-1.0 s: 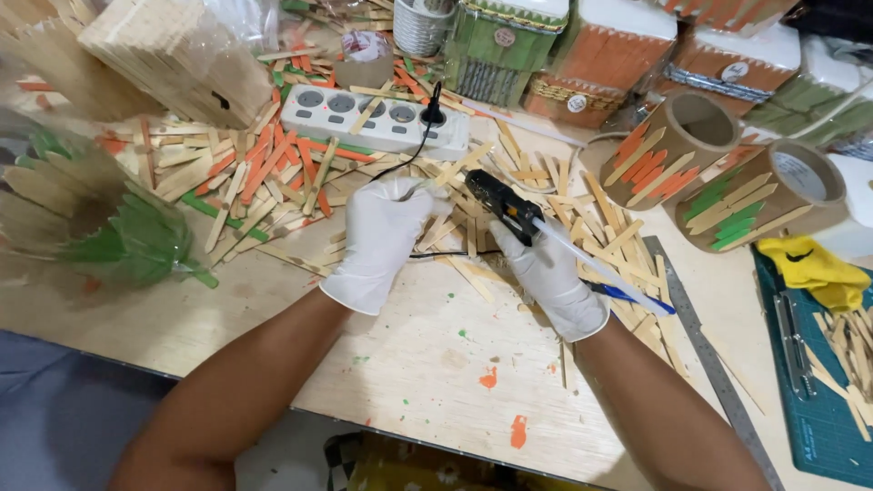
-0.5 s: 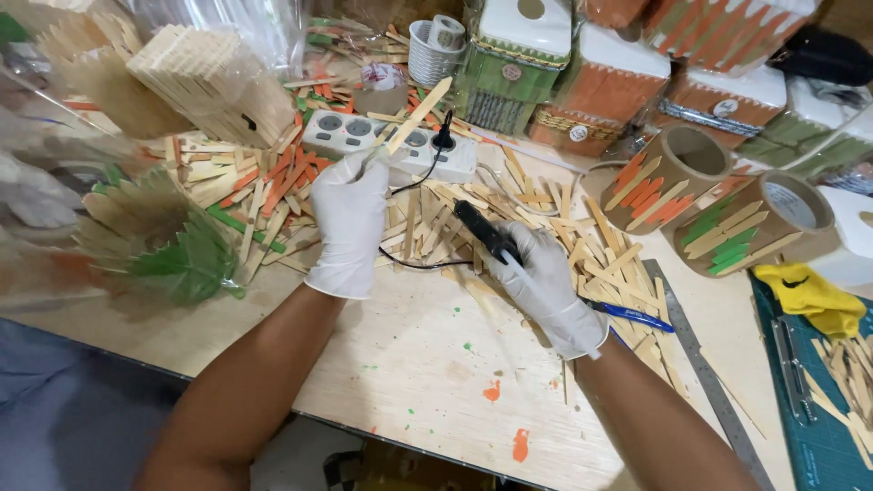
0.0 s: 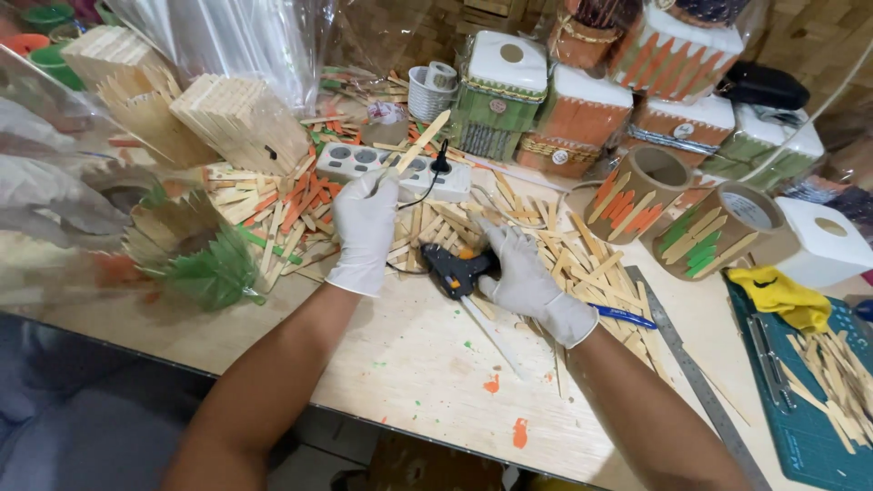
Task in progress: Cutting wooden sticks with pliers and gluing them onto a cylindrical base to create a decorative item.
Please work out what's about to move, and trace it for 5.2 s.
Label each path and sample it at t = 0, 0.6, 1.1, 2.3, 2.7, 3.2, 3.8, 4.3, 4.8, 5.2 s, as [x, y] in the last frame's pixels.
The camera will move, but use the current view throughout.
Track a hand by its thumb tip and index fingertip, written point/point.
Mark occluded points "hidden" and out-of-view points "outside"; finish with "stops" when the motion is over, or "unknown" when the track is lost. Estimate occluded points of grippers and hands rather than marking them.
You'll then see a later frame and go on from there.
pointed plain wooden stick: [421, 142] [509, 223] hidden [824, 241] [784, 240] [757, 246] stops
cardboard cylinder with green and plain sticks: [718, 232] [718, 232] [718, 232] [723, 253] [728, 250] [728, 248] [725, 248] stops
left hand: [401, 181]/[392, 170] [472, 229]/[475, 231] [598, 247]/[602, 287] [731, 226]/[735, 209] [744, 214]/[748, 199] [742, 210]/[744, 199] [751, 209]/[740, 208] [754, 205]/[747, 206] [766, 197]/[732, 194] [761, 198]/[737, 199]
right hand: [481, 282]/[475, 227] [552, 242]/[558, 228] [691, 281]/[691, 288] [791, 271]/[792, 270] [760, 274]/[755, 273] [754, 273]/[757, 270] [750, 273]/[761, 270] [749, 275]/[760, 271] stops

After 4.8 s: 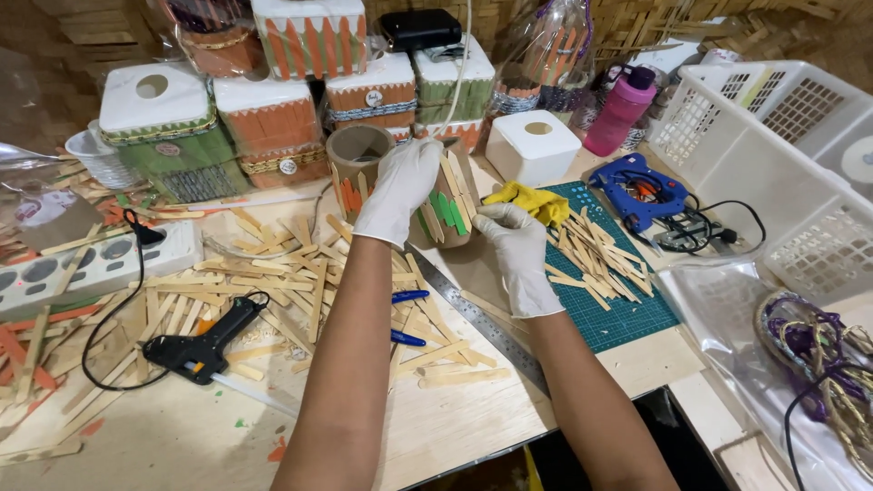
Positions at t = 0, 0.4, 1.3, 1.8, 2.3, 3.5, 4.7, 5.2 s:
pointed plain wooden stick: [460, 188] [460, 188] [464, 194] [463, 196] [462, 203] [472, 209] [478, 189] [467, 183]
cardboard cylinder with green and plain sticks: [443, 199] [444, 199] [446, 199] [446, 200] [446, 206] [452, 210] [454, 179] [443, 179]
left hand: [444, 142]/[434, 145] [442, 145]/[439, 148] [467, 177]/[457, 171] [464, 172]/[454, 169] [464, 181]/[459, 167] [469, 200]/[467, 185] [439, 180]/[469, 171] [396, 137]/[427, 70]
right hand: [467, 217]/[477, 207] [468, 220]/[474, 210] [467, 221]/[474, 212] [467, 222]/[475, 215] [459, 234]/[471, 229] [465, 223]/[482, 208] [532, 226]/[524, 198] [515, 219]/[513, 203]

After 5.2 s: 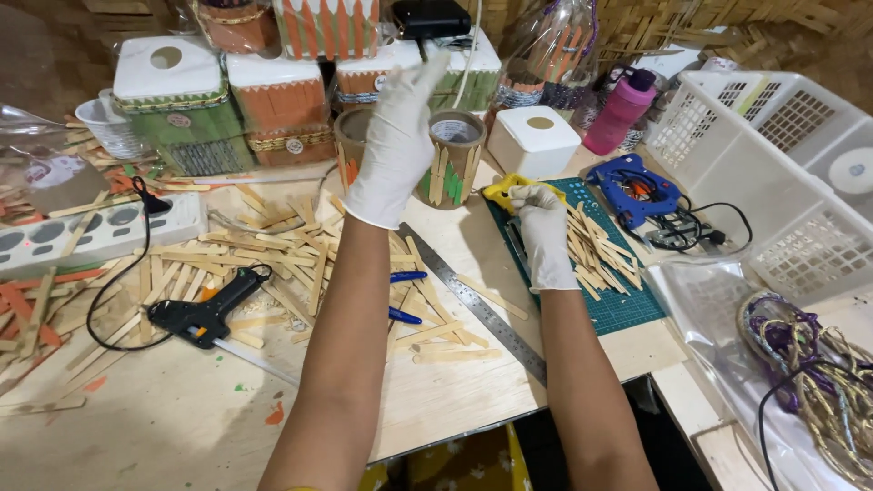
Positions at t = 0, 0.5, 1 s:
left hand: [408, 115]/[442, 51] [306, 50]/outside [89, 45]/[120, 23]
right hand: [515, 208]/[514, 191] [514, 213]/[503, 203] [485, 163]/[480, 138]

